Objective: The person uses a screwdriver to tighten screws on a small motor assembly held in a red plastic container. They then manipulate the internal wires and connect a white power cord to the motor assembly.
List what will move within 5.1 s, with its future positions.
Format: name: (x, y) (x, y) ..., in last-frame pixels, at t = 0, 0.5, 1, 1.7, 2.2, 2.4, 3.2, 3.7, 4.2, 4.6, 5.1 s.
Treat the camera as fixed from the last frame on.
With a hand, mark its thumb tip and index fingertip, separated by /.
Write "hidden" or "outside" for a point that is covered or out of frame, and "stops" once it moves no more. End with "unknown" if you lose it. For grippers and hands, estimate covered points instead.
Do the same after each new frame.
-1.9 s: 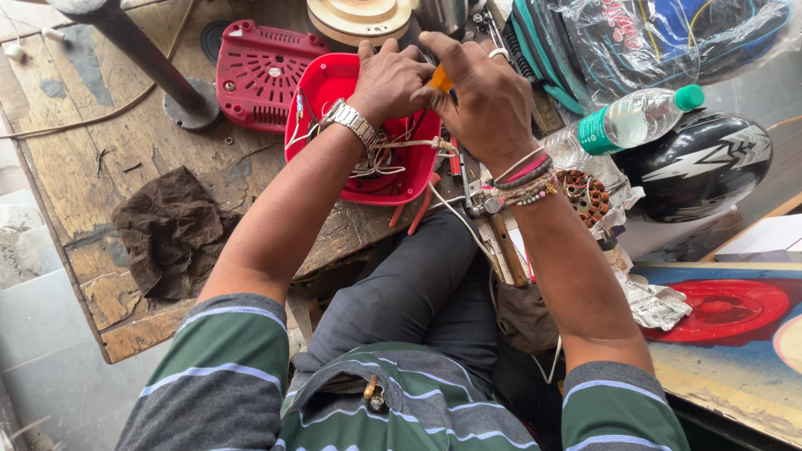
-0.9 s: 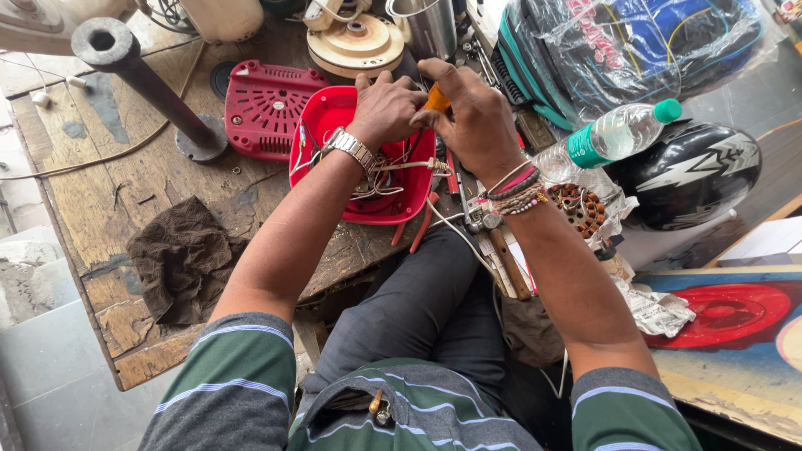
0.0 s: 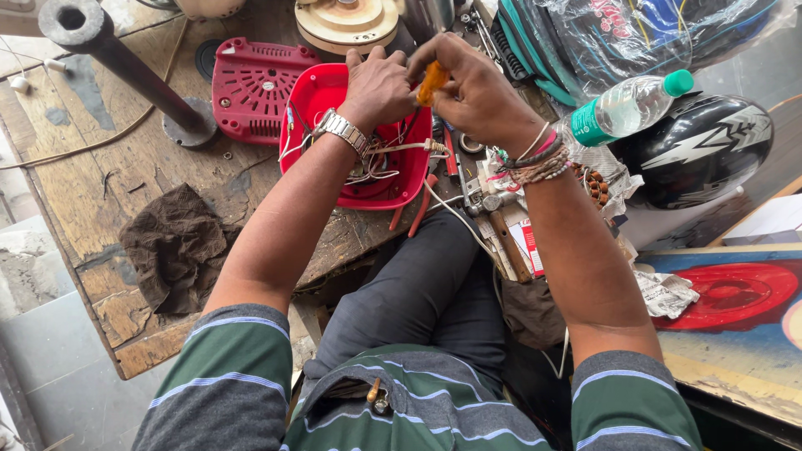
left hand: (424, 98)/(405, 89) (422, 94)/(425, 83) (425, 97)/(422, 84) (421, 97)/(426, 84) (420, 95)/(426, 79) (428, 93)/(426, 76) (420, 94)/(425, 81) (418, 94)/(423, 83) (428, 91)/(420, 84) (425, 103)/(407, 95) (409, 94)/(410, 94)
right hand: (434, 92)/(418, 68) (423, 92)/(407, 51) (426, 92)/(417, 65) (421, 95)/(411, 55) (412, 90)/(418, 46) (413, 90)/(411, 48) (416, 84)/(416, 44) (414, 87)/(415, 44) (398, 98)/(406, 51) (409, 68)/(393, 73) (431, 23)/(410, 36)

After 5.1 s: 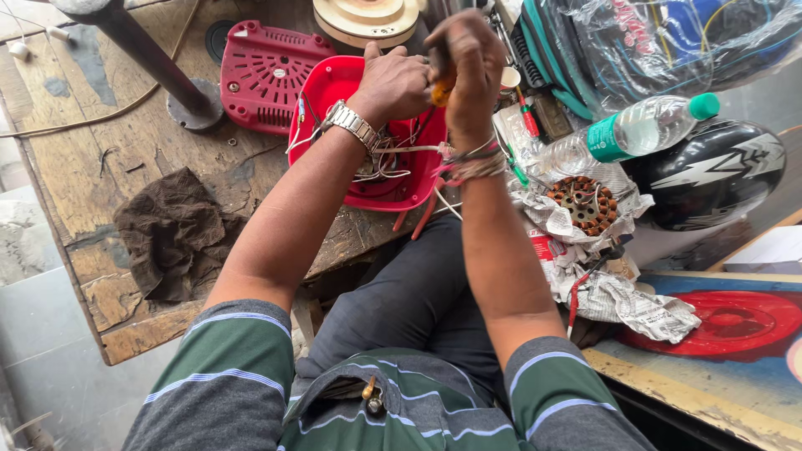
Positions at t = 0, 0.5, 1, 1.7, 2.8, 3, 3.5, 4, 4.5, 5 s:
orange-handled screwdriver: (440, 95) (439, 99) (437, 77) (495, 152) (443, 202) (441, 194) (438, 187) (431, 176) (434, 167) (418, 166)
left hand: (425, 93)/(426, 93) (432, 80)/(431, 88) (439, 82)/(436, 83) (450, 80)/(421, 77) (456, 84)/(428, 81) (457, 87)/(432, 79) (459, 87)/(432, 82) (456, 84)/(437, 77) stops
right hand: (462, 27)/(437, 38) (465, 17)/(445, 44) (472, 28)/(452, 51) (480, 158)/(569, 104) (424, 206)/(459, 181) (417, 198)/(449, 169) (414, 191)/(442, 162) (428, 184)/(433, 143) (440, 173)/(435, 126) (432, 174)/(403, 136)

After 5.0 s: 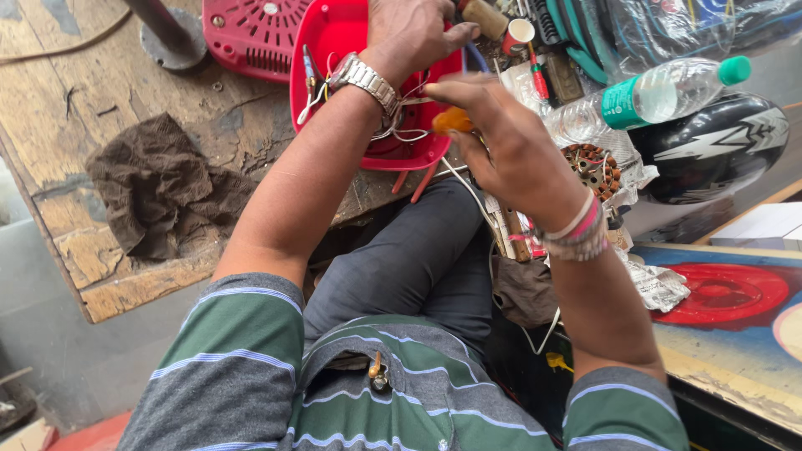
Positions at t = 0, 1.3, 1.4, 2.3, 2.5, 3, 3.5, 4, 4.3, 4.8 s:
orange-handled screwdriver: (445, 123) (461, 109) (458, 104) (459, 125) (445, 139) (465, 127) (472, 129) (447, 115) (466, 113) (479, 101)
right hand: (457, 134)/(434, 86) (450, 118)/(463, 64) (438, 117)/(460, 46) (451, 136)/(455, 91) (434, 150)/(441, 99) (457, 134)/(468, 84) (472, 136)/(485, 84) (443, 124)/(437, 72) (454, 117)/(470, 63) (464, 122)/(463, 78)

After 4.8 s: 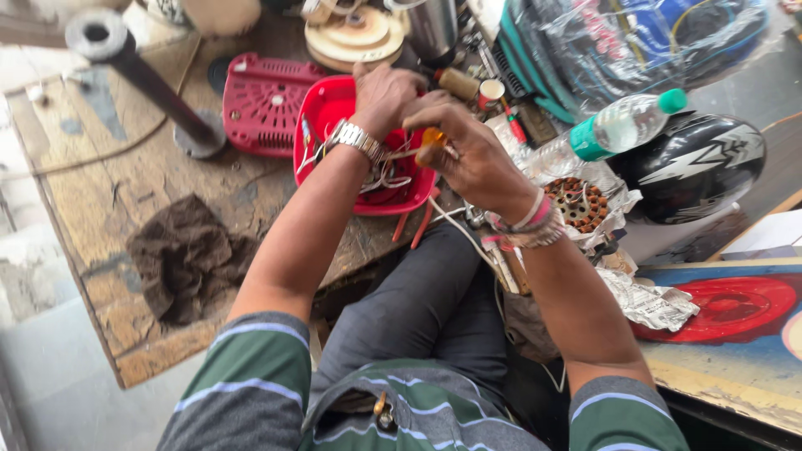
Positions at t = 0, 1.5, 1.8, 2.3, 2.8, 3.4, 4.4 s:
orange-handled screwdriver: (430, 140) (427, 151) (423, 148) (428, 159) (414, 163) stops
left hand: (446, 93)/(422, 96) (442, 105)/(415, 110) stops
right hand: (420, 158)/(415, 126) (411, 169)/(420, 112) (411, 169)/(400, 118) (412, 173)/(415, 120) (408, 178)/(388, 134) (408, 175)/(400, 127) (409, 178)/(409, 125)

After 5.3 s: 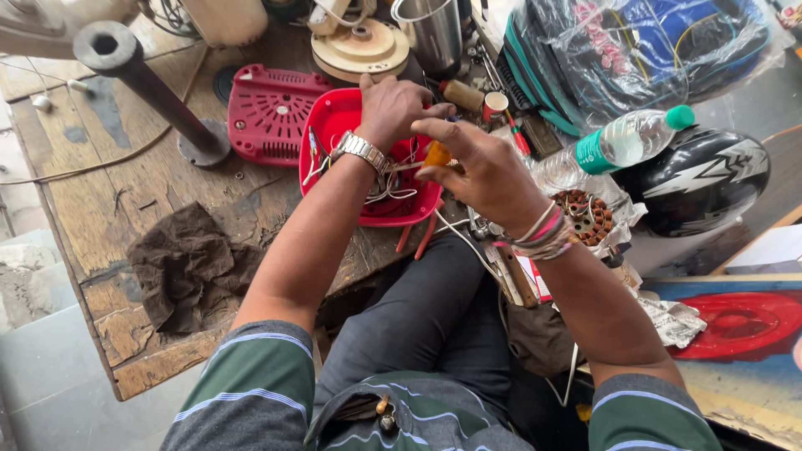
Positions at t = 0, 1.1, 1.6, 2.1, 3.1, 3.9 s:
orange-handled screwdriver: (434, 158) (431, 178) (524, 171) (467, 193) (459, 182) (487, 126)
red plastic housing with motor and wires: (372, 158) (377, 161) (366, 167) (356, 173) (375, 178) (376, 181)
right hand: (419, 180)/(420, 124) (423, 192)/(427, 149) (532, 182)/(590, 163) (468, 217)/(480, 199) (437, 199)/(442, 182) (502, 123)/(544, 85)

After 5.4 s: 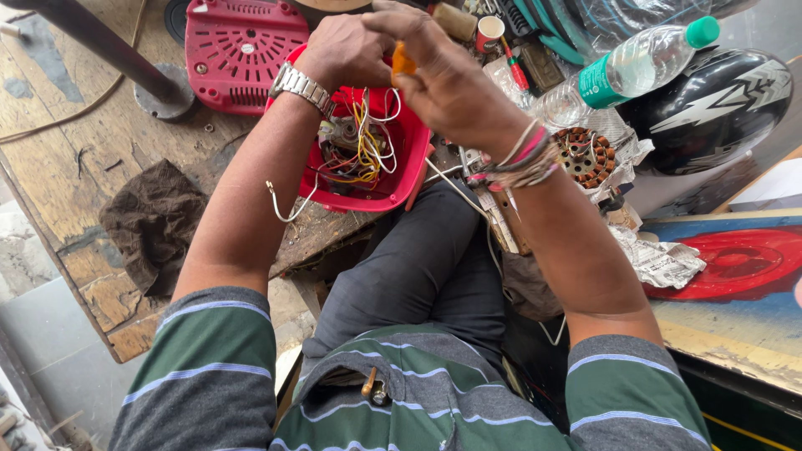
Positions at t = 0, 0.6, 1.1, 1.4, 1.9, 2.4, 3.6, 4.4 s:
orange-handled screwdriver: (402, 63) (404, 46) (408, 59) (401, 57) (413, 40) (420, 45) (482, 103) (465, 186)
left hand: (405, 79)/(387, 54) (398, 73)/(377, 59) (406, 80)/(394, 58) (402, 76)/(384, 59) (407, 64)/(384, 59) (407, 72)/(394, 63) (423, 77)/(377, 76) (416, 83)/(384, 74)
right hand: (394, 75)/(379, 20) (385, 63)/outside (403, 69)/(401, 14) (387, 76)/(390, 23) (403, 41)/outside (406, 49)/outside (480, 102)/(500, 75) (452, 189)/(467, 199)

